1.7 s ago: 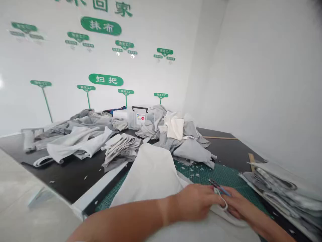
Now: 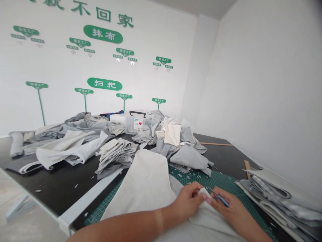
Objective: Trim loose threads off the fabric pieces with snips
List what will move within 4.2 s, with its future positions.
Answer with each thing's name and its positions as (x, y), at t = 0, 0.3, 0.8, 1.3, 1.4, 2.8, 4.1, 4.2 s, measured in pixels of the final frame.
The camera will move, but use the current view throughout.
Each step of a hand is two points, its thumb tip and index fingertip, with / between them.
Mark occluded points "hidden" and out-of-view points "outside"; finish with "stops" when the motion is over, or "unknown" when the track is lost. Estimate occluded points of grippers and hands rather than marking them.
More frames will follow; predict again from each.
blue thread snips: (220, 198) (219, 195) (217, 195) hidden hidden hidden (212, 194) (209, 188)
large off-white fabric piece: (169, 202) (169, 204) (183, 230) (188, 238) (188, 239) outside (185, 236) (186, 235)
left hand: (208, 195)/(206, 197) (207, 193)/(203, 194) stops
right hand: (208, 197)/(214, 203) (210, 196)/(209, 199) (208, 194)/(212, 199) (213, 190)/(216, 202) (212, 190)/(216, 202) (210, 193)/(213, 204) (213, 188)/(215, 203) (211, 189)/(213, 201)

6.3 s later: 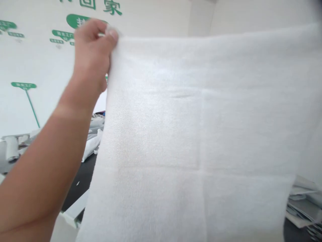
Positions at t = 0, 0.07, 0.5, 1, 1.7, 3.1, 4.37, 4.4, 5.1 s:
blue thread snips: hidden hidden (214, 164) (205, 178) (201, 178) (204, 179) stops
large off-white fabric piece: (199, 148) (197, 164) (174, 203) (181, 212) (177, 211) (180, 225) stops
left hand: (110, 35)/(122, 47) (123, 56)/(128, 63) (182, 153)/(185, 148) (194, 176)/(193, 177) (194, 181)/(193, 183) (195, 181)/(193, 180) (193, 178)/(194, 178) (193, 177)/(194, 179) (192, 176)/(191, 175)

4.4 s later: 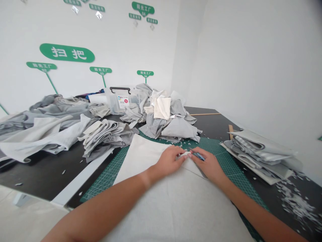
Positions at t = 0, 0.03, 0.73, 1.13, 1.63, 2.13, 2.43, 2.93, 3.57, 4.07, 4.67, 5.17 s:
left hand: (187, 156)/(188, 156) (187, 156)/(188, 157) (186, 154)/(184, 154) (185, 153)/(186, 154) (185, 153)/(185, 156) (185, 156)/(184, 154) (187, 154)/(186, 154) (186, 154)/(185, 153) (183, 149)/(184, 151) (183, 149)/(185, 150) stops
right hand: (191, 154)/(190, 155) (191, 154)/(190, 155) (190, 155)/(190, 156) (190, 155)/(190, 156) (190, 155)/(190, 157) (190, 155)/(190, 157) (191, 155)/(190, 157) (190, 155)/(190, 157) (190, 155)/(190, 158) (194, 150)/(199, 161) (191, 153)/(196, 162) (191, 154)/(195, 163)

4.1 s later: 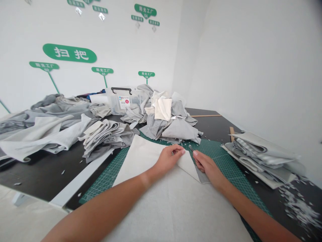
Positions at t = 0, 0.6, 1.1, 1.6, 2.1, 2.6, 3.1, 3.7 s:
right hand: (195, 153)/(200, 163) (192, 156)/(197, 165) (192, 157)/(197, 166) stops

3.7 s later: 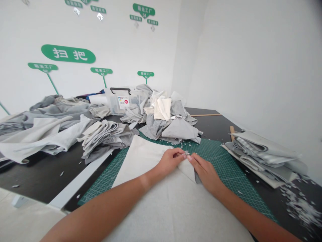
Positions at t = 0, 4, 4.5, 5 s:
large off-white fabric piece: (174, 200) (188, 113) (188, 135) (207, 175)
left hand: (188, 155)/(186, 158) outside/(72, 37) (72, 37)/(84, 51) (230, 130)/(227, 132)

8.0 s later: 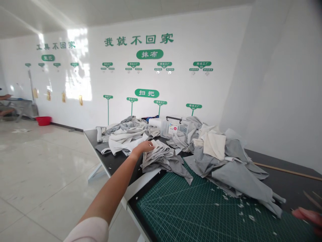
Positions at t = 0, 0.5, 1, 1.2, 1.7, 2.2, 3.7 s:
blue thread snips: hidden hidden (283, 221) (279, 227) outside outside outside
small off-white fabric piece: (154, 145) (151, 141) (213, 168) (252, 231) (233, 219) (243, 224) (249, 217)
left hand: (156, 148)/(153, 147) (150, 140)/(149, 140) (210, 170)/(217, 162) (244, 216)/(248, 211) (233, 208)/(232, 208) (234, 214)/(242, 214) (225, 177)/(228, 181)

